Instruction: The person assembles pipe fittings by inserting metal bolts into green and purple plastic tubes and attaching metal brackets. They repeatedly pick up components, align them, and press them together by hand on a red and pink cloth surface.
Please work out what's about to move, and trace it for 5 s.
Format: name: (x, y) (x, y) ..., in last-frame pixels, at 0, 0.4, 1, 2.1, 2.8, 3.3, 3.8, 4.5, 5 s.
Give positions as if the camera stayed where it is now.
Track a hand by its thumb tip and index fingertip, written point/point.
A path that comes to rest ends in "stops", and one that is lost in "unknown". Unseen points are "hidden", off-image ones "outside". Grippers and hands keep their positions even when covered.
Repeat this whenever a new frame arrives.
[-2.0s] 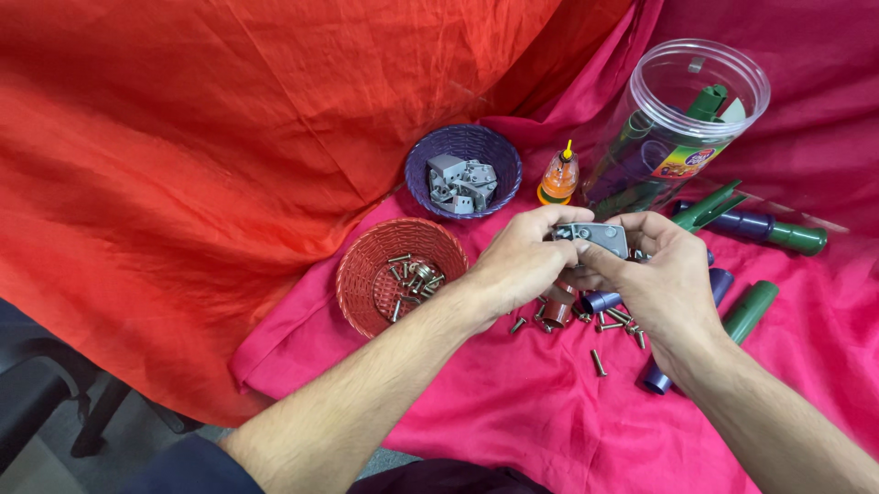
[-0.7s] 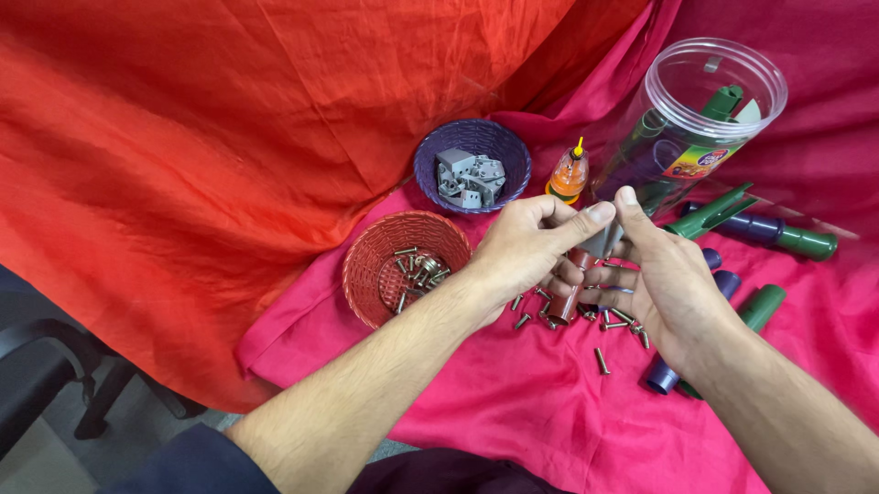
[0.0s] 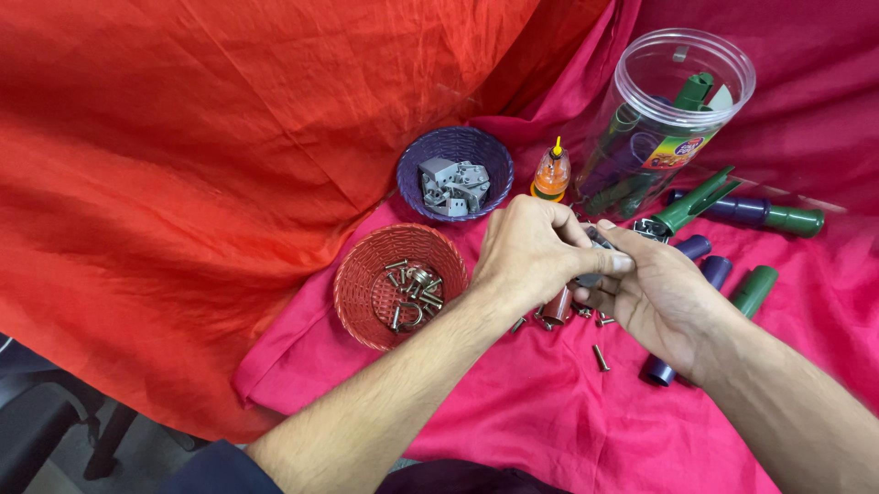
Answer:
gray metal bracket: (596, 255) (599, 245) (594, 251) (602, 214) (627, 236) (510, 281) (464, 205) (459, 204) (483, 193)
left hand: (623, 262)/(580, 265) (618, 260)/(569, 232) (595, 252)/(576, 216) (583, 207)/(577, 181) (545, 205)/(538, 181) (506, 215)/(532, 244) (457, 193)/(465, 198) (469, 208)/(450, 185) (483, 208)/(482, 163)
right hand: (607, 224)/(582, 244) (614, 213)/(590, 221) (622, 211)/(588, 236) (621, 197)/(567, 226) (710, 153)/(598, 185) (613, 176)/(542, 212) (589, 232)/(559, 244) (578, 244)/(554, 256) (560, 249)/(545, 258)

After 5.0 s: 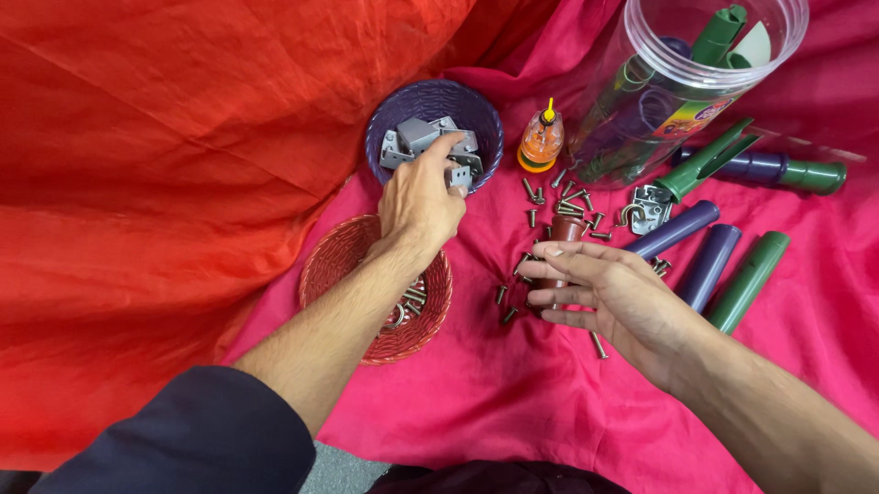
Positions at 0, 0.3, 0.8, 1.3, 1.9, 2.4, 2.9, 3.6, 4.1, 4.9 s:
red-brown plastic tube: (560, 247) (560, 247) (560, 247) (566, 228) (539, 254) (521, 224) (495, 243) (493, 271) (496, 270) (477, 275)
purple plastic tube: (665, 236) (665, 236) (665, 236) (665, 236) (665, 236) (665, 236) (665, 236) (652, 244) (590, 230) (507, 287)
left hand: (461, 193)/(457, 137) (466, 213)/(464, 145) (569, 333)/(555, 226) (557, 281)/(557, 215) (490, 261)/(514, 268) (450, 227)/(487, 229) (509, 213)/(512, 208) (518, 226)/(516, 271) (542, 226)/(529, 241) (516, 273)/(462, 225)
right hand: (552, 246)/(535, 251) (554, 289)/(565, 256) (571, 327)/(559, 265) (552, 295)/(564, 231) (544, 310)/(559, 249) (566, 267)/(558, 225) (614, 336)/(582, 287) (610, 321)/(570, 290) (595, 268)/(579, 252) (589, 295)/(602, 256)

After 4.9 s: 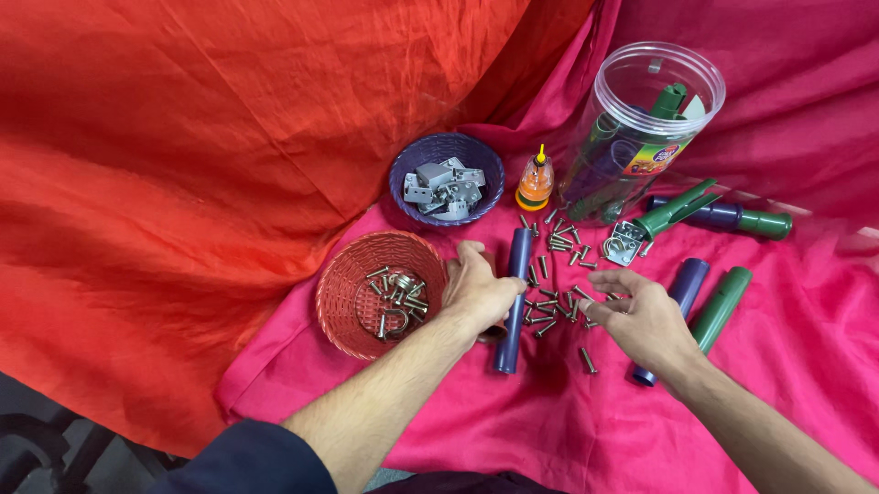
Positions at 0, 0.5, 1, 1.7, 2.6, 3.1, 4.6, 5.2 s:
gray metal bracket: (624, 243) (624, 243) (624, 243) (598, 250) (597, 300) (587, 297) (556, 287) (555, 287)
red-brown plastic tube: (485, 295) (490, 263) (494, 232) (490, 245) stops
purple plastic tube: (514, 301) (550, 296) (528, 282) (498, 263) stops
left hand: (522, 284)/(476, 243) (533, 316)/(553, 282) (511, 309)/(533, 269) (530, 331)/(561, 299) (548, 291)/(559, 263) (556, 300)/(548, 257) (531, 282)/(537, 266) (530, 252)/(553, 279)
right hand: (586, 307)/(597, 277) (583, 289)/(560, 233) (562, 327)/(545, 278) (591, 301)/(587, 259) (608, 279)/(612, 273) (595, 288)/(586, 268) (555, 296)/(559, 280) (564, 288)/(562, 274)

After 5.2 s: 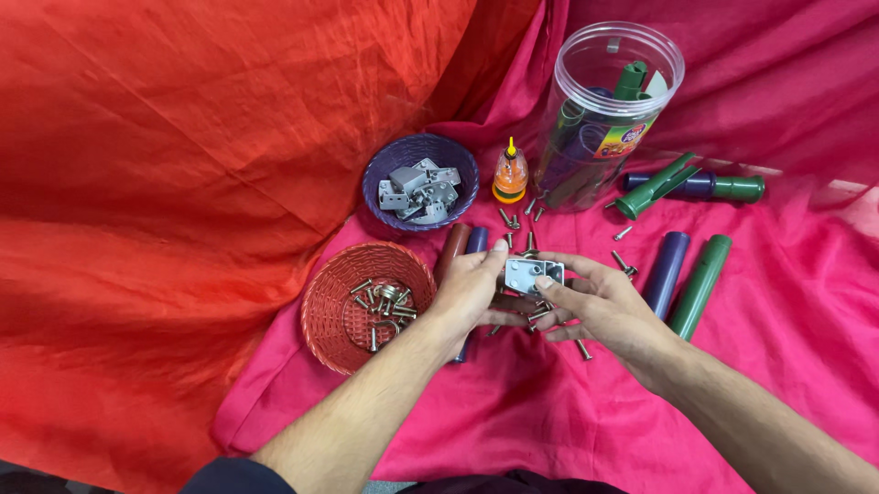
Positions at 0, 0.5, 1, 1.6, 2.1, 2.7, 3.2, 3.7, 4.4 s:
gray metal bracket: (533, 276) (518, 261) (507, 278) (538, 262) (531, 262) (529, 245) (529, 277) (532, 265) (521, 249)
left hand: (503, 244)/(529, 269) (507, 246)/(499, 244) (511, 250)/(518, 259) (534, 253)/(530, 254) (516, 256)/(522, 254) (518, 264)/(521, 252) (517, 285)/(511, 251) (516, 251)/(513, 246) (508, 234)/(506, 229)
right hand: (538, 278)/(537, 262) (533, 269)/(533, 247) (515, 279)/(517, 271) (546, 247)/(540, 260) (544, 252)/(536, 257) (531, 269)/(536, 238) (532, 274)/(535, 271) (536, 270)/(535, 265) (531, 246)/(525, 256)

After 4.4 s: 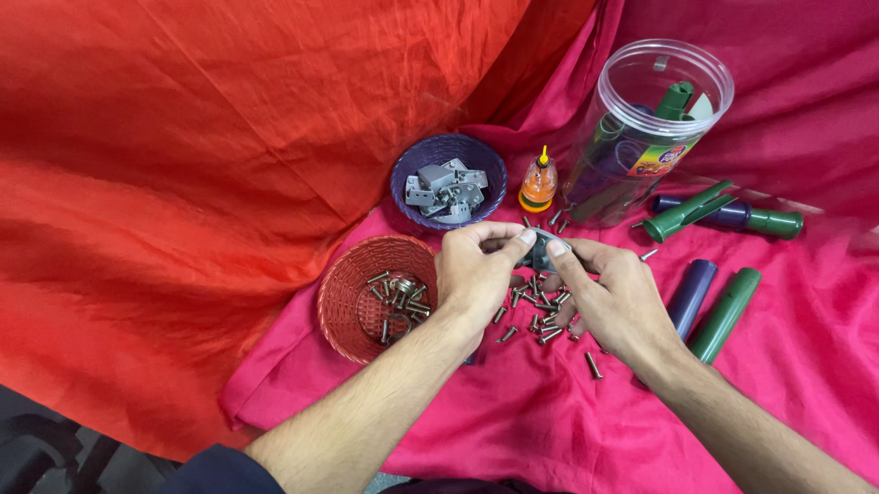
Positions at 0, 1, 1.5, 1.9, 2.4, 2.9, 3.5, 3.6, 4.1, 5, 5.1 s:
gray metal bracket: (541, 251) (534, 258) (541, 250) (534, 222) (554, 228) (547, 249) (533, 260) (530, 266) (538, 260) (551, 256) (544, 248)
left hand: (529, 236)/(527, 230) (536, 273)/(526, 247) (523, 259)/(528, 235) (528, 221)/(526, 203) (540, 234)/(543, 208) (536, 252)/(541, 228) (522, 272)/(521, 256) (512, 280)/(511, 262) (535, 255)/(530, 259) (539, 257)/(540, 249) (536, 248)/(541, 245)
right hand: (552, 248)/(544, 258) (560, 268)/(561, 235) (560, 231)/(551, 216) (558, 210)/(535, 204) (553, 260)/(544, 196) (542, 286)/(556, 222) (549, 267)/(554, 237) (540, 272)/(558, 257) (559, 265)/(559, 260) (563, 267)/(571, 258) (557, 263)/(562, 255)

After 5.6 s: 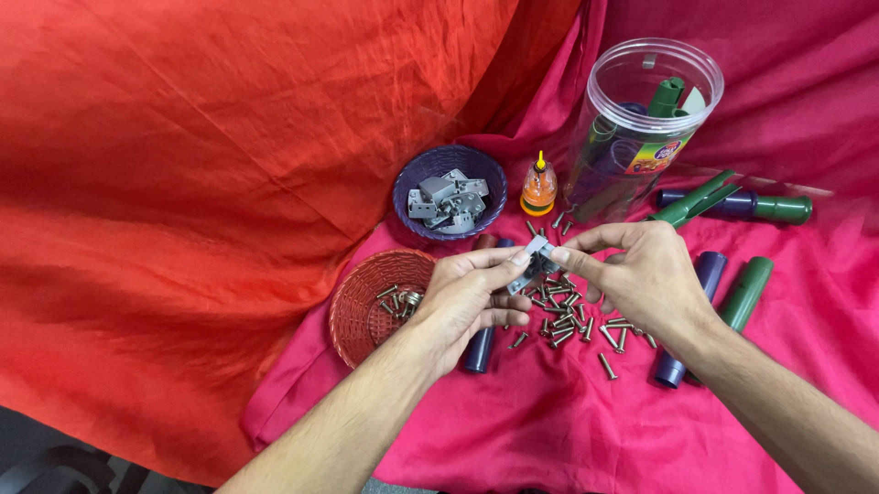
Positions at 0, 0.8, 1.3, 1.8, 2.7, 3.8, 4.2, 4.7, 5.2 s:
gray metal bracket: (533, 265) (545, 252) (559, 261) (564, 242) (450, 242) (439, 208) stops
purple plastic tube: (691, 318) (691, 318) (691, 318) (691, 318) (691, 318) (691, 318) (691, 318) (665, 312) (585, 311)
green plastic tube: (731, 316) (731, 316) (731, 316) (731, 316) (731, 316) (731, 316) (731, 316) (693, 307) (637, 285)
left hand: (519, 260)/(532, 256) (527, 261)/(530, 219) (505, 241)/(532, 220) (451, 234)/(462, 218) (435, 219)/(459, 238) (496, 244)/(441, 208) (534, 349)/(548, 295) (533, 333)/(540, 288) (534, 331)/(542, 291)
right hand: (558, 252)/(570, 256) (588, 241)/(562, 237) (579, 227)/(538, 242) (612, 165)/(506, 226) (564, 208)/(498, 254) (578, 307)/(599, 256) (568, 315)/(567, 284) (626, 323)/(667, 268) (607, 301)/(626, 261)

